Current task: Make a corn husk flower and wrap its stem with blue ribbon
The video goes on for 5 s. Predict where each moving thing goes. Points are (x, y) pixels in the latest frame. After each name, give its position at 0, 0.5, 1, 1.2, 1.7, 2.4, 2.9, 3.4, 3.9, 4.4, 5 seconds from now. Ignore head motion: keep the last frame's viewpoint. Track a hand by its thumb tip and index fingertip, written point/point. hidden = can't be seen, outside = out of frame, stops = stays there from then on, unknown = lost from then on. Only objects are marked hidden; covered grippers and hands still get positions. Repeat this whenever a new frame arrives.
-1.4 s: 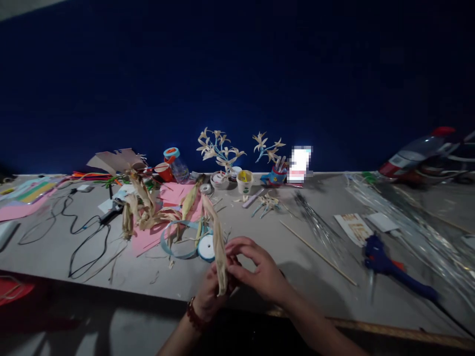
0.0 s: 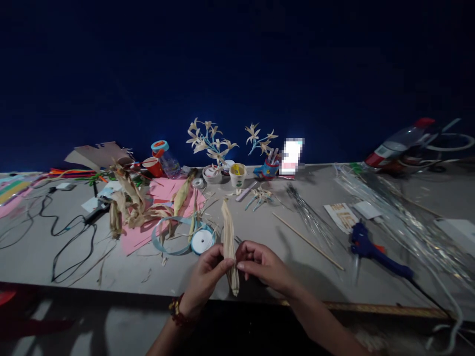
wide dried corn husk: (230, 246) (233, 250) (235, 247) (235, 249) (200, 279) (198, 209) stops
thin corn husk strip: hidden hidden hidden hidden hidden (271, 246) (251, 249) (261, 253) (269, 246) (258, 253) (264, 242)
left hand: (233, 259)/(231, 262) (236, 260)/(239, 259) (241, 265)/(242, 264) (241, 266)/(243, 263) (187, 311)/(188, 315) (206, 220)/(206, 218) (253, 252)/(250, 255) (253, 253)/(255, 253) (261, 268)/(258, 275) (247, 264)/(242, 270) (246, 257)/(241, 261)
right hand: (235, 266)/(239, 263) (237, 269)/(245, 271) (241, 269)/(250, 273) (243, 270)/(249, 275) (278, 238)/(278, 243) (270, 256)/(274, 265) (258, 259)/(253, 272) (260, 262)/(262, 267) (264, 253)/(268, 260) (266, 257)/(267, 263) (309, 238)/(306, 242)

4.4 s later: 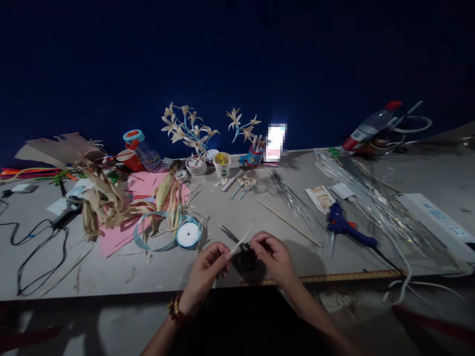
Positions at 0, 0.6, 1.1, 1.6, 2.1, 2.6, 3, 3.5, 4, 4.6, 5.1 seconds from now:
thin corn husk strip: (242, 240) (248, 230) (259, 220) (255, 220) (271, 233) (257, 223) (239, 246) (248, 227) (237, 250) (250, 236) (244, 243)
long wooden skewer: (289, 223) (290, 225) (270, 255) (251, 255) (252, 256) (252, 259) (252, 271) (253, 262) (250, 270) (253, 266) (256, 270)
left hand: (231, 252)/(228, 259) (230, 246)/(226, 250) (236, 241)/(231, 246) (234, 245)/(233, 249) (234, 248)/(231, 251) (235, 249)/(233, 254) (235, 254)/(232, 257) (234, 253)/(233, 257) (236, 255)/(234, 259) (236, 256)/(237, 260) (233, 258)/(233, 262)
right hand: (250, 243)/(251, 249) (291, 221)/(289, 225) (260, 243)/(255, 242) (239, 242)/(241, 254) (237, 246)/(236, 258) (237, 247)/(239, 265) (243, 251)/(250, 276) (238, 253)/(240, 269) (242, 255)/(250, 280) (240, 256)/(245, 281) (244, 254)/(251, 280)

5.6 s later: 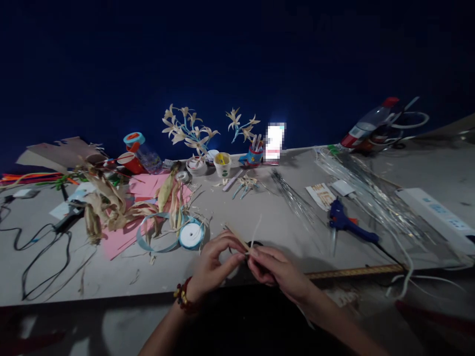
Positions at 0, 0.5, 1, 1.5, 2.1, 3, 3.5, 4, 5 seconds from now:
thin corn husk strip: (252, 243) (250, 257) (257, 247) (254, 243) (248, 246) (252, 250) (260, 254) (241, 245) (234, 238)
long wooden skewer: (266, 269) (272, 275) (267, 263) (261, 263) (260, 264) (281, 279) (294, 274) (299, 240) (302, 235)
left hand: (243, 257)/(243, 255) (238, 260)/(239, 263) (246, 254)/(245, 257) (240, 249)/(239, 253) (238, 251)/(238, 256) (234, 249)/(235, 254) (234, 252)/(234, 256) (225, 249)/(226, 251) (235, 248)/(234, 248)
right hand: (250, 249)/(257, 273) (262, 252)/(276, 279) (253, 249)/(253, 266) (246, 251)/(249, 268) (244, 251)/(250, 272) (270, 248)/(282, 276) (288, 250)/(304, 279) (295, 232)/(293, 237) (241, 254)/(245, 258)

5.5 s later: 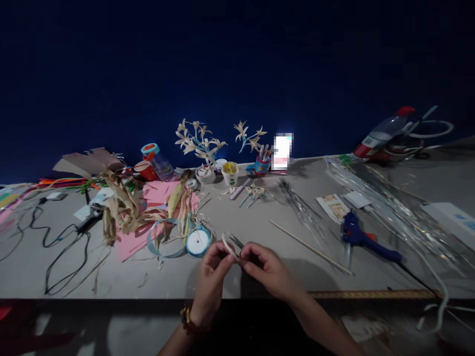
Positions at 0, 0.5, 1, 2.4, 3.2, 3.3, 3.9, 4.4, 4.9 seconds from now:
thin corn husk strip: (229, 247) (217, 243) (214, 241) (213, 240) (214, 236) (215, 235) (218, 235) (223, 236) (224, 237)
black-handled scissors: (243, 247) (253, 257) (259, 254) (239, 268) (235, 259) (234, 258) (236, 255) (241, 257) (243, 256)
left hand: (233, 253)/(229, 256) (220, 245)/(217, 251) (217, 241)/(214, 247) (218, 243)/(216, 248) (217, 238)/(215, 243) (219, 238)/(216, 242) (222, 237)/(221, 242) (228, 238)/(227, 243) (229, 238)/(229, 240)
right hand: (240, 263)/(242, 264) (259, 268)/(260, 260) (265, 263)/(267, 262) (235, 283)/(250, 280) (236, 278)/(237, 276) (235, 279)/(237, 277) (232, 271)/(241, 273) (243, 282)/(244, 276) (240, 274)/(247, 275)

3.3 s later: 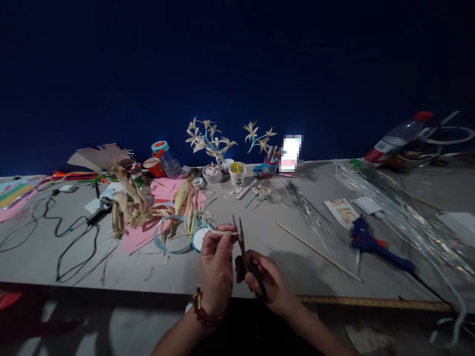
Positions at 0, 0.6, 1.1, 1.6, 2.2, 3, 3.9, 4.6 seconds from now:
thin corn husk strip: (225, 232) (228, 232) (232, 233) (234, 235) (235, 235) (234, 235) (238, 236) (242, 238)
black-handled scissors: (244, 256) (245, 252) (251, 253) (253, 253) (259, 263) (258, 263) (264, 265) (264, 266)
left hand: (229, 235)/(226, 239) (233, 234)/(230, 240) (238, 235)/(236, 240) (240, 236)/(239, 238) (242, 242)/(242, 246) (243, 242)/(241, 246) (248, 248)/(244, 254) (251, 252)/(244, 256)
right hand: (245, 276)/(245, 275) (242, 268)/(248, 272) (253, 280)/(252, 275) (250, 272)/(255, 274) (260, 291)/(271, 284) (257, 286)/(272, 283) (264, 292)/(278, 284) (263, 290)/(277, 284)

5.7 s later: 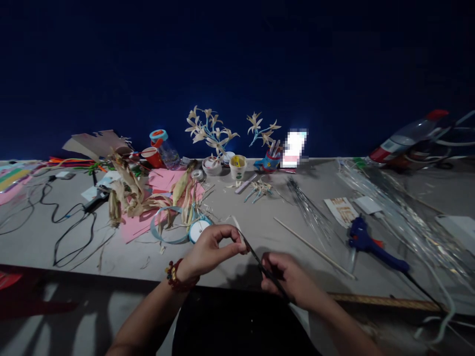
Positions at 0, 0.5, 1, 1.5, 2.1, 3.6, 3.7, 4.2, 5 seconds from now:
thin corn husk strip: (240, 231) (240, 232) (241, 240) (242, 250) (246, 242) (238, 234) (238, 234) (241, 240) (254, 244)
black-handled scissors: (259, 261) (258, 259) (259, 255) (258, 226) (276, 230) (260, 260) (260, 260) (266, 254) (260, 245)
left hand: (247, 245)/(239, 249) (246, 244)/(240, 247) (243, 244)/(237, 249) (242, 257)/(239, 257) (239, 239)/(238, 236) (243, 236)/(240, 240) (243, 236)/(240, 240) (245, 240)/(241, 243) (248, 242)/(246, 246)
right hand: (254, 285)/(272, 278) (257, 280)/(269, 277) (255, 273)/(271, 273) (242, 250)/(248, 239) (251, 246)/(258, 238) (256, 280)/(270, 277) (256, 280)/(272, 278) (260, 268)/(274, 268) (260, 252)/(260, 249)

